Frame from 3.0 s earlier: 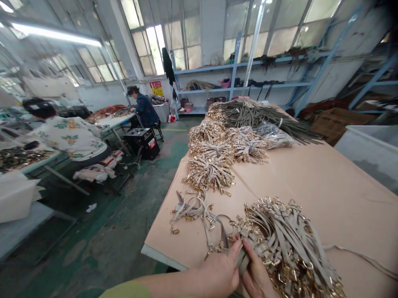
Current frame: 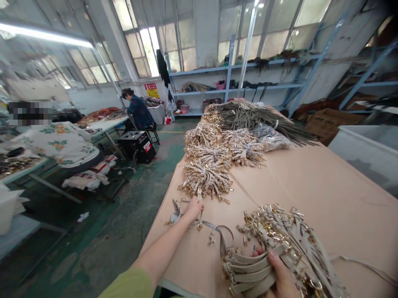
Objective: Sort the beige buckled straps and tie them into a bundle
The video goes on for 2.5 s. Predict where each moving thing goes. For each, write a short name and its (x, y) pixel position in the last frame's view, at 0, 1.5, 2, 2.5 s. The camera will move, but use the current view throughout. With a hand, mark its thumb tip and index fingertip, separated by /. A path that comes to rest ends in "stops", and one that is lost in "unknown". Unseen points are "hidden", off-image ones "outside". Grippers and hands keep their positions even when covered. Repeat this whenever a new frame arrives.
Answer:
small bunch of beige buckled straps: (254, 270) hidden outside outside
beige strap with gold clasps: hidden (211, 234) (241, 282) hidden
left hand: (199, 201)/(201, 203) (210, 232)/(212, 216) outside/(249, 288) outside

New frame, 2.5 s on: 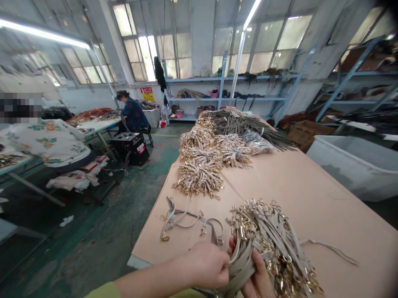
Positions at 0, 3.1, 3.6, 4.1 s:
small bunch of beige buckled straps: (240, 265) (264, 229) (271, 229) hidden
large bundle of beige buckled straps: (274, 242) (274, 242) (273, 241) (263, 237)
left hand: (227, 271)/(224, 270) (271, 211)/(270, 206) (280, 218)/(287, 216) (232, 226)/(230, 227)
right hand: (253, 248)/(241, 242) (270, 214)/(290, 219) unknown

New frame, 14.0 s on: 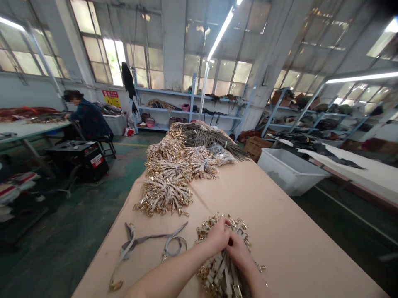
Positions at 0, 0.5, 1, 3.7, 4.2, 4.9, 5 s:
large bundle of beige buckled straps: (224, 257) (227, 255) (231, 256) (228, 259) (226, 262) (227, 266) (228, 265)
thin beige tying strip: hidden (222, 229) hidden (220, 234) (221, 240) (220, 244) (220, 244)
left hand: (226, 231)/(230, 226) (220, 219)/(225, 218) (240, 230)/(238, 224) (216, 228)/(218, 228) (218, 248)/(215, 243) (227, 259)/(230, 261) (230, 266)/(232, 266)

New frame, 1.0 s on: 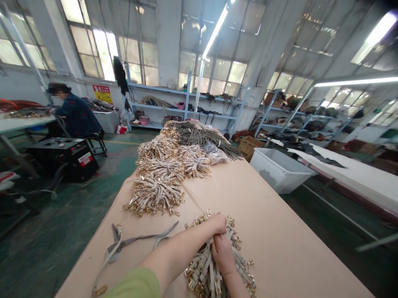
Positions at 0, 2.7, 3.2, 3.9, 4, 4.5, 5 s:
large bundle of beige buckled straps: (216, 257) (214, 260) (211, 264) (213, 267) (213, 267) (207, 265) (203, 260)
thin beige tying strip: hidden (208, 234) (209, 240) (208, 244) (208, 245) stops
beige strap with gold clasps: hidden hidden hidden (207, 259) (208, 264) outside (130, 297)
left hand: (227, 230)/(226, 224) (203, 228)/(206, 229) (204, 249)/(202, 245) (212, 261)/(214, 262) (214, 267)/(216, 267) outside outside
right hand: (215, 241)/(211, 237) (210, 237)/(210, 241) (207, 238)/(208, 242) (211, 234)/(212, 235) (212, 233)/(213, 235) (207, 238)/(210, 237) (206, 239)/(208, 239)

